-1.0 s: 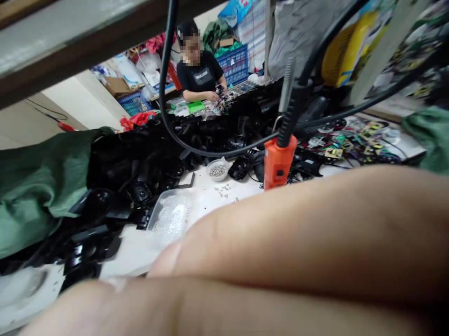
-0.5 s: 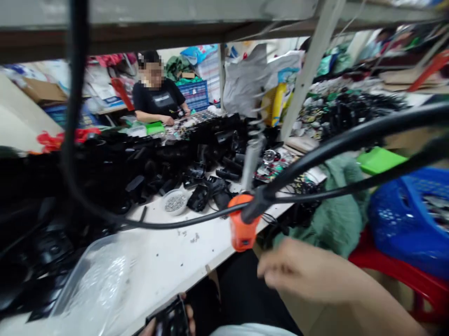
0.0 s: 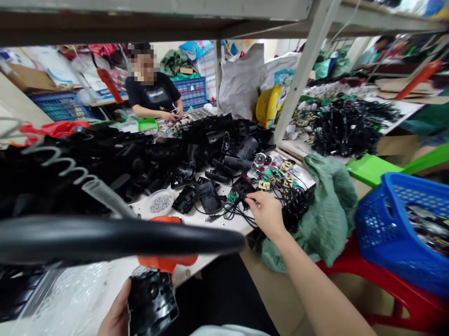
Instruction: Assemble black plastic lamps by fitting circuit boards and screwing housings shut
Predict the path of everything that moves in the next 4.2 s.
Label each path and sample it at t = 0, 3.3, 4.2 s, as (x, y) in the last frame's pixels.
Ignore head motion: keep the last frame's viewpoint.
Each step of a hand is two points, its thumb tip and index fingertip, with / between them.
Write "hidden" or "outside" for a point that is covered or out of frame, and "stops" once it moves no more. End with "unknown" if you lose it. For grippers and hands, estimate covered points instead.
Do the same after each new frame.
black lamp housing base: (152, 302) hidden (207, 201)
right hand: (249, 198)/(246, 198) (233, 127)/(240, 129) (235, 137)/(247, 148)

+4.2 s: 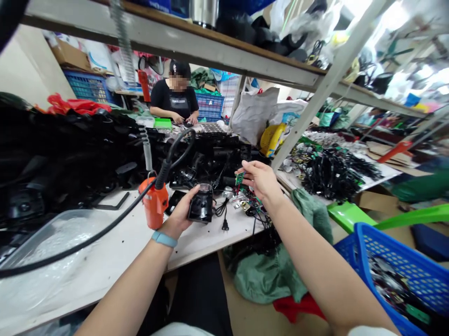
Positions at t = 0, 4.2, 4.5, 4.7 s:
black lamp housing base: (201, 204) (209, 261) (203, 284) (184, 300)
left hand: (200, 186)/(209, 191) (212, 238)/(220, 240) (211, 254)/(220, 258) (192, 270)/(203, 272)

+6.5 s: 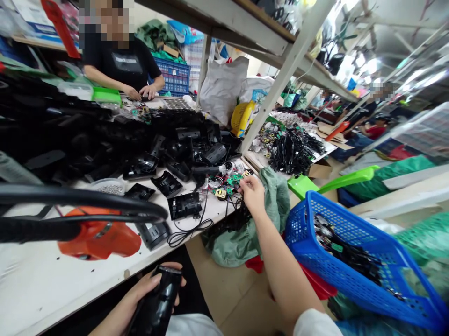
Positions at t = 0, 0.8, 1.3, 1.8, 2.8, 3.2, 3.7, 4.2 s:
black lamp housing base: (158, 301) (125, 319) outside outside outside outside outside outside
green circuit board with socket and cord: (236, 180) (275, 104) hidden outside (53, 292) (45, 307) (39, 306) (35, 304)
left hand: (164, 271)/(178, 265) (133, 283)/(153, 276) (79, 334)/(114, 325) outside outside/(14, 293) outside/(59, 289) outside/(62, 291) (14, 314)/(26, 314)
right hand: (241, 181)/(243, 185) (292, 106)/(298, 115) unknown

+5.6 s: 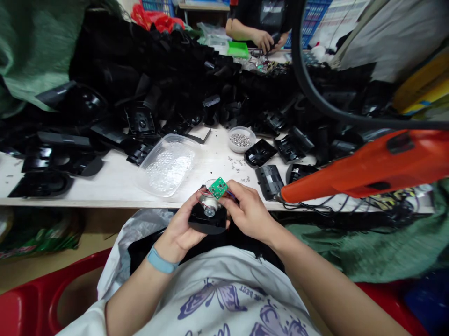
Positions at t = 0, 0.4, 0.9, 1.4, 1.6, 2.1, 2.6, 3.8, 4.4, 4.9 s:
black lamp housing base: (208, 214) (211, 208) (215, 212) (218, 211) (209, 203) (216, 170) (239, 178) (197, 194) (205, 188) (205, 186)
green circuit board with socket and cord: (218, 189) (225, 190) (228, 193) (233, 199) (236, 202) (236, 198) hidden (221, 205) (219, 201) (219, 199)
left hand: (206, 192)/(214, 191) (208, 191)/(215, 190) (213, 196)/(217, 196) (216, 195)/(221, 197) (205, 188)/(212, 191) (227, 188)/(224, 135) (238, 206)/(266, 201) (201, 185)/(198, 171) (206, 185)/(208, 176) (206, 184)/(207, 173)
right hand: (222, 197)/(228, 203) (224, 199)/(230, 205) (225, 201)/(227, 207) (235, 203)/(239, 210) (229, 205)/(227, 196) (218, 207)/(219, 191) (224, 199)/(229, 178) (207, 207)/(204, 201) (215, 212)/(220, 193) (227, 199)/(227, 208)

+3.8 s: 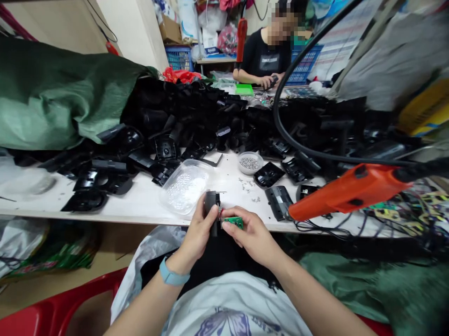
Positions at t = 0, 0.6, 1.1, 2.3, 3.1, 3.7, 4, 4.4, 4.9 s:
black lamp housing base: (211, 212) (219, 207) (219, 205) (220, 208) (221, 208) (220, 205) (218, 204) (217, 202) (223, 208)
green circuit board with socket and cord: (234, 222) (232, 219) (232, 216) (224, 225) (225, 224) (223, 220) (222, 221) (222, 219) (224, 225)
left hand: (216, 203)/(212, 191) (220, 204)/(221, 196) (220, 203)/(220, 193) (219, 224)/(222, 202) (222, 229)/(221, 197) (224, 227)/(220, 195) (223, 223)/(218, 197) (221, 221)/(215, 193) (223, 230)/(226, 201)
right hand: (222, 223)/(218, 219) (228, 229)/(233, 211) (240, 217)/(239, 226) (237, 231)/(229, 217) (243, 226)/(237, 226) (237, 225)/(232, 227) (233, 226)/(226, 226) (238, 227)/(233, 229) (240, 228)/(230, 225)

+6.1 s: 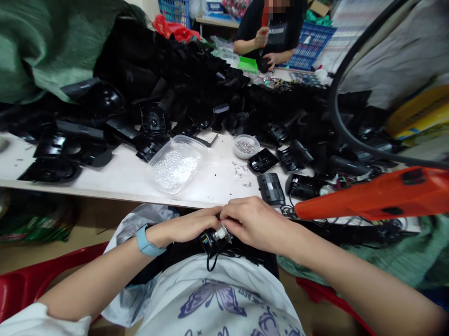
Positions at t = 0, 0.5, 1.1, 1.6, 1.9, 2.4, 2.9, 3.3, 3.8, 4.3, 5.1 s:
black lamp housing base: (216, 238) (220, 232) (221, 220) (224, 218) (225, 217) (223, 218) (223, 219) (213, 205) (201, 204) (189, 215) (189, 214)
green circuit board with socket and cord: (208, 241) (213, 234) (215, 225) (220, 224) (220, 223) (219, 224) (218, 226) (209, 220) (197, 217) (186, 232) (188, 229)
black curved housing cover: (271, 189) (271, 189) (271, 189) (271, 189) (271, 189) (271, 189) (271, 189) (267, 183) (248, 187) (218, 191) (205, 205)
left hand: (219, 227)/(227, 227) (222, 215)/(230, 225) (216, 206)/(227, 206) (217, 206)/(224, 207) (218, 205)/(226, 206) (219, 202)/(228, 206) (218, 203)/(227, 206) (208, 196)/(220, 198) (195, 197)/(208, 196) (183, 206)/(190, 202) (188, 202)/(192, 200)
right hand: (229, 221)/(225, 226) (230, 205)/(225, 208) (234, 213)/(234, 218) (236, 211)/(237, 219) (236, 210)/(239, 219) (235, 209)/(238, 217) (236, 211)/(237, 220) (261, 193)/(280, 173) (255, 198)/(254, 170) (214, 211)/(220, 173) (212, 225)/(205, 177)

